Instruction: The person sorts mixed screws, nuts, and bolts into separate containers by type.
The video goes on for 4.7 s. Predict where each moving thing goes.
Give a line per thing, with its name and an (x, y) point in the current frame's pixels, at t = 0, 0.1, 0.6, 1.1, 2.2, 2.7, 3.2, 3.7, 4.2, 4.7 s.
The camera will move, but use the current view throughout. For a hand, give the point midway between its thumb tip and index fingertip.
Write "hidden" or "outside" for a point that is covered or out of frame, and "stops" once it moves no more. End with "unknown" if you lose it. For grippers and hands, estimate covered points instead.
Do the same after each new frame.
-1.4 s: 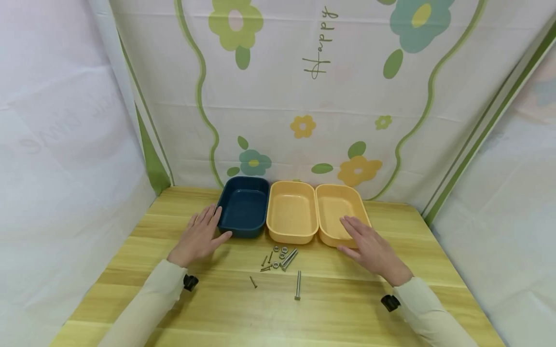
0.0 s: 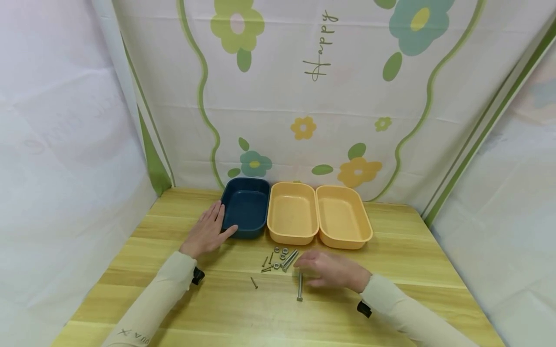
long silver hex bolt: (300, 286) (300, 286) (300, 286) (303, 291) (301, 282) (296, 261) (286, 243) (272, 226) (263, 217) (254, 213)
right hand: (300, 279) (300, 281) (298, 285) (303, 289) (310, 284) (303, 265) (293, 244) (280, 229) (268, 221) (260, 217)

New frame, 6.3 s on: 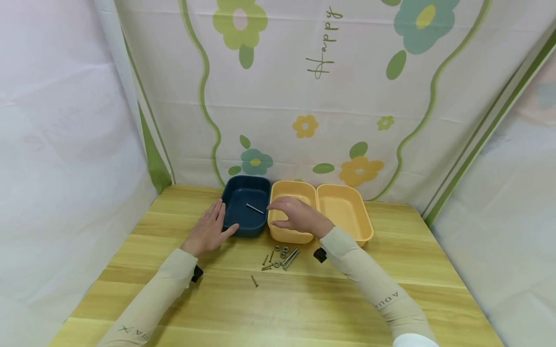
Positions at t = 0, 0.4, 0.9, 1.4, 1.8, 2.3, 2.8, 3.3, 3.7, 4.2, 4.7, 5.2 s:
long silver hex bolt: (291, 260) (291, 260) (291, 260) (291, 260) (291, 260) (292, 263) (296, 267) (297, 262) (299, 254) (290, 239) (275, 224) (263, 218)
right hand: (269, 218) (281, 233) (293, 251) (295, 261) (293, 263) (293, 265) (299, 268) (304, 265) (304, 258) (293, 240) (278, 226) (264, 219)

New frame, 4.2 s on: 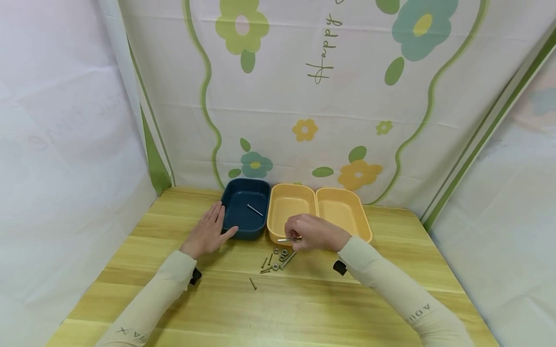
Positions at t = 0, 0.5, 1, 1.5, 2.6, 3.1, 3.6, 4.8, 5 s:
long silver hex bolt: (289, 240) (274, 225) (262, 219) (258, 216) stops
right hand: (292, 243) (277, 229) (263, 222) (259, 219) (252, 218) (266, 219) (278, 237) (289, 266) (289, 266)

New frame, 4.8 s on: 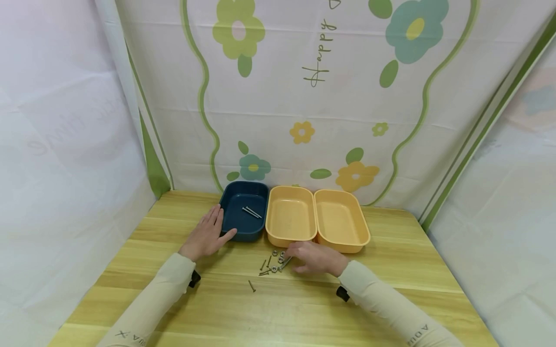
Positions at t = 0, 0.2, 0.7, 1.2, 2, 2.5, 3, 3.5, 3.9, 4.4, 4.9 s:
long silver hex bolt: (286, 263) (286, 263) (292, 270) (295, 268) (288, 249) (277, 238) (264, 226) (255, 219) (250, 217) stops
right hand: (288, 267) (287, 268) (292, 273) (298, 272) (291, 253) (278, 242) (268, 229) (260, 220) (252, 220) (249, 223) (246, 220)

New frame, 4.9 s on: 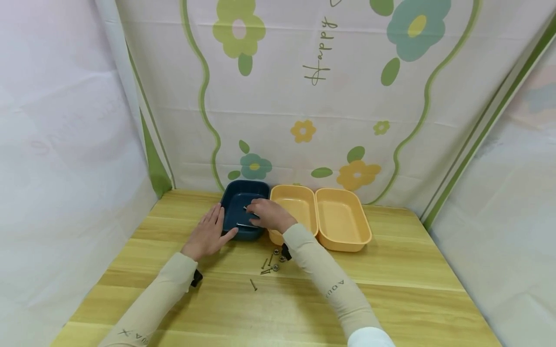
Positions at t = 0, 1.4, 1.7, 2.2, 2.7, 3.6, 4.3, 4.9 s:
silver hex nut: (284, 253) (284, 253) (284, 253) (284, 253) (284, 253) (294, 262) (302, 260) (303, 238)
right hand: (247, 219) (284, 240) (290, 251) (290, 260) (284, 261) (290, 268) (300, 266) (303, 243)

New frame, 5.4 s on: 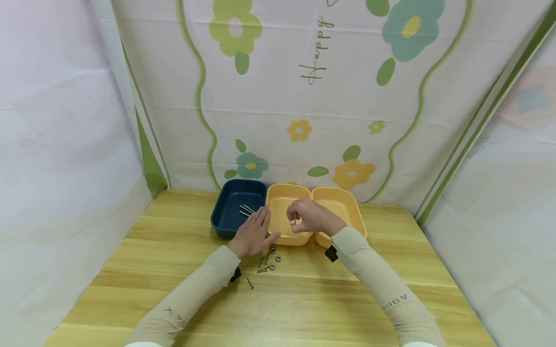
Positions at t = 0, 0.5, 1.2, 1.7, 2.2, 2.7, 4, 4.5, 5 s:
silver hex nut: (278, 258) (278, 258) (278, 258) (278, 258) (278, 258) (278, 258) (279, 258) (284, 264) (288, 252)
right hand: (292, 225) (287, 220) (285, 212) (286, 216) (289, 227) (285, 243) (274, 265) (281, 272) (286, 259)

